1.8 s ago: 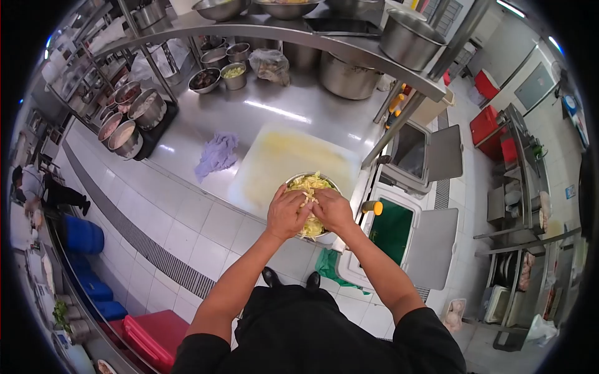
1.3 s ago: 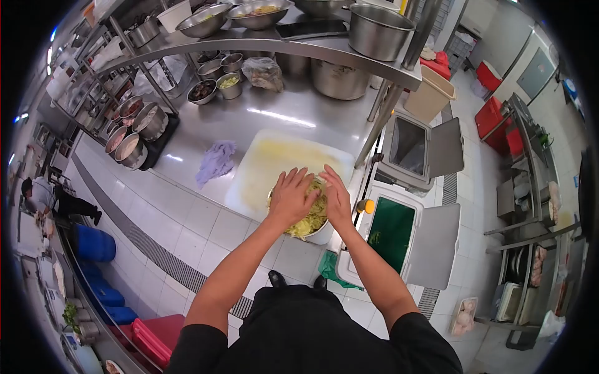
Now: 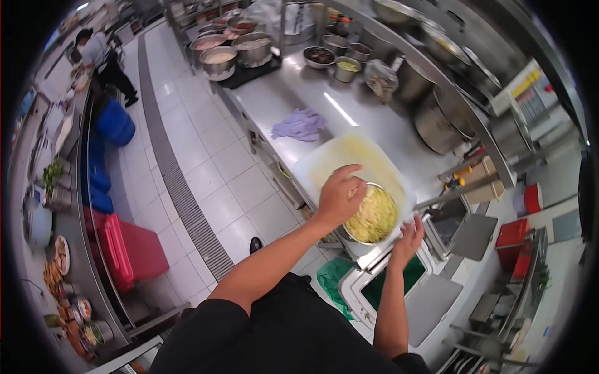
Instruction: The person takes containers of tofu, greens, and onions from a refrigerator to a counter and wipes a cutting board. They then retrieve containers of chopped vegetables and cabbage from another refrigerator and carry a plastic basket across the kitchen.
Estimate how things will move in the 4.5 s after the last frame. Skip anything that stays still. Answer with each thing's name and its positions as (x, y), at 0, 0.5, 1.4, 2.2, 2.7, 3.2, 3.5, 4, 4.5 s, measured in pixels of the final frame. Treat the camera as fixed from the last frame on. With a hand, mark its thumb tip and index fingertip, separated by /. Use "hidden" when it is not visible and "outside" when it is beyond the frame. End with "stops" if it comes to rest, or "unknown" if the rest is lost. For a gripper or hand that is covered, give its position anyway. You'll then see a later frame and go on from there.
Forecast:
steel pot of shredded cabbage: (370, 214) (370, 214) (361, 200) (362, 211) (369, 208) (297, 202) (253, 191) (286, 171) (287, 164)
left hand: (358, 188)/(359, 178) (288, 175)/(284, 173) (336, 178)/(342, 178) (373, 177)/(364, 179) (340, 208)/(338, 213) (260, 208)/(266, 208) (226, 198)/(229, 203) (272, 175)/(272, 176) (268, 192)/(268, 194)
right hand: (410, 224)/(415, 216) (361, 277)/(359, 277) (400, 184)/(403, 178) (403, 192)/(399, 193) (418, 198)/(406, 201) (336, 176)/(330, 185) (301, 169)/(301, 175) (293, 233)/(297, 235) (295, 234)/(300, 236)

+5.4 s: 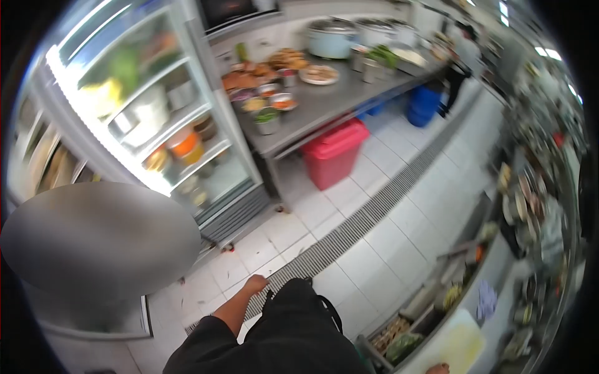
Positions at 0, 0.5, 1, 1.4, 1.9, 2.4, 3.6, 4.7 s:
steel pot of pale green vegetable chunks: hidden (101, 180) (101, 180) (101, 180) (101, 180) (94, 173) (87, 177) (87, 177)
steel pot of sliced greens: hidden hidden (121, 205) (121, 205) (121, 207) (115, 210) (93, 192) hidden
steel pot of chopped red onions: hidden hidden hidden hidden hidden hidden (131, 215) (99, 231)
left hand: (269, 281)/(265, 286) (200, 300)/(203, 302) (146, 264)/(150, 264) (122, 214)/(125, 213) (117, 210)/(120, 210) (117, 221)/(118, 221) (119, 226)/(118, 227) (88, 244)/(84, 243)
right hand: (443, 361)/(444, 361) (330, 295)/(332, 289) (247, 298)/(248, 298) (213, 258)/(217, 259) (100, 201)/(100, 195) (101, 181)/(102, 174) (95, 197)/(95, 193) (93, 161)/(93, 158)

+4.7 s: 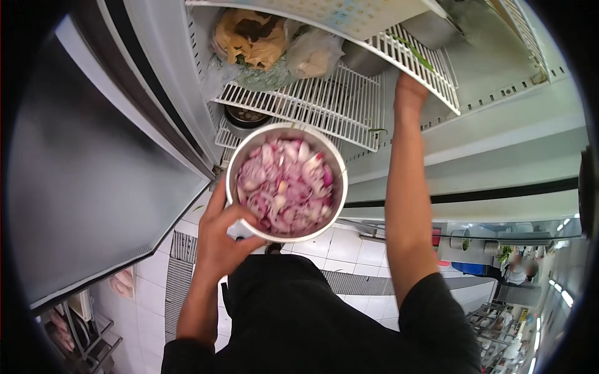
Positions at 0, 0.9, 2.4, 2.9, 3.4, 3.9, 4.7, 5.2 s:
steel pot of chopped red onions: (286, 183) (365, 91) (365, 91) (365, 91) (365, 91) (365, 91) hidden hidden
fogged glass refrigerator door: (98, 182) (98, 182) hidden hidden hidden outside (412, 111) (412, 111)
left hand: (267, 232)/(254, 218) (190, 273)/(189, 272) (209, 372)/(192, 350) outside (317, 332)/(280, 337) (364, 296)/(356, 278) (357, 298)/(349, 295) (300, 291)/(297, 286)
right hand: (403, 64)/(406, 59) (336, 286)/(333, 286) (404, 231)/(402, 226) (468, 41)/(460, 31) (366, 254)/(350, 239) (397, 267)/(409, 241) (398, 281)/(395, 281) (358, 343)/(356, 342)

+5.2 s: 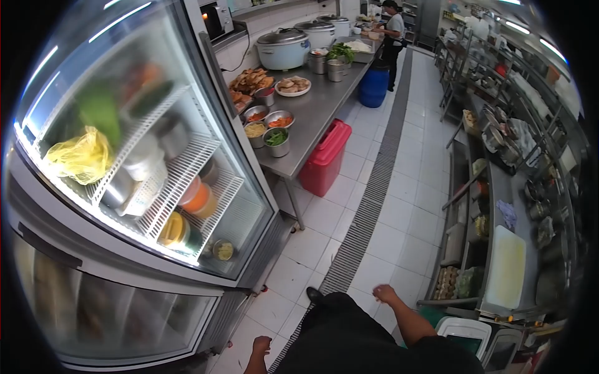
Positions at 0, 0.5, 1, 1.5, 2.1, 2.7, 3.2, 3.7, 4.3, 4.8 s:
purple cloth: (506, 214) (506, 214) (506, 214) (506, 214) (509, 219) (489, 310) (514, 198) (507, 191) stops
left hand: (273, 340)/(271, 338) (300, 312)/(299, 312) (360, 222)/(358, 223) (401, 195)/(398, 197) (511, 214)/(515, 212) (501, 301)/(501, 307) (522, 195)/(524, 192) (415, 197)/(410, 199) (469, 220)/(467, 222) (402, 208)/(400, 207)
right hand: (373, 292)/(373, 292) (403, 287)/(403, 289) (448, 255)/(446, 257) (450, 260)/(448, 263) (416, 299)/(413, 299) (515, 317)/(515, 324) (514, 313)/(516, 327) (399, 286)/(398, 289) (449, 275)/(442, 276) (371, 296)/(370, 299)

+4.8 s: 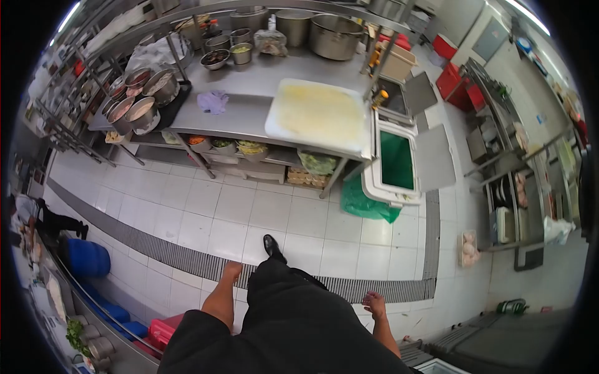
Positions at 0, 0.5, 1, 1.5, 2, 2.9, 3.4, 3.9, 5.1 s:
white perforated plastic basket: hidden hidden (506, 225) (506, 225) (506, 225) (507, 224) (509, 222) (509, 222) (516, 216)
left hand: (243, 266)/(242, 268) (293, 247)/(291, 249) (384, 232)/(382, 232) (430, 216)/(426, 215) (450, 196)/(446, 197) (489, 207)/(484, 207) (498, 211)/(494, 211) (487, 227)/(482, 228) (480, 230)/(477, 231)
right hand: (367, 297)/(367, 294) (368, 323)/(366, 322) (404, 305)/(404, 304) (425, 302)/(422, 304) (485, 244)/(482, 244) (501, 241)/(500, 244) (506, 236)/(505, 239) (506, 235)/(503, 240) (512, 232)/(510, 235)

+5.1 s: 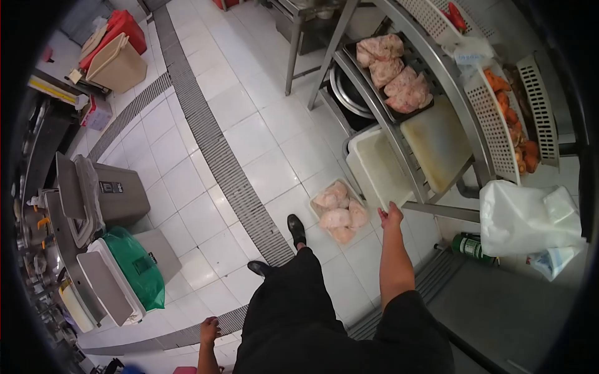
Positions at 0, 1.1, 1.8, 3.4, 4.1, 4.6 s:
white perforated plastic basket: (380, 168) (383, 161) (385, 161) (241, 125) (184, 0) outside
left hand: (217, 320)/(218, 318) (245, 286)/(242, 285) (247, 287)/(244, 285) (230, 216)/(220, 200) (131, 44)/(135, 44) (151, 100)/(151, 102)
right hand: (391, 200)/(390, 203) (390, 184)/(389, 188) (396, 189)/(395, 190) (324, 155)/(320, 147) (215, 14)/(216, 14) outside

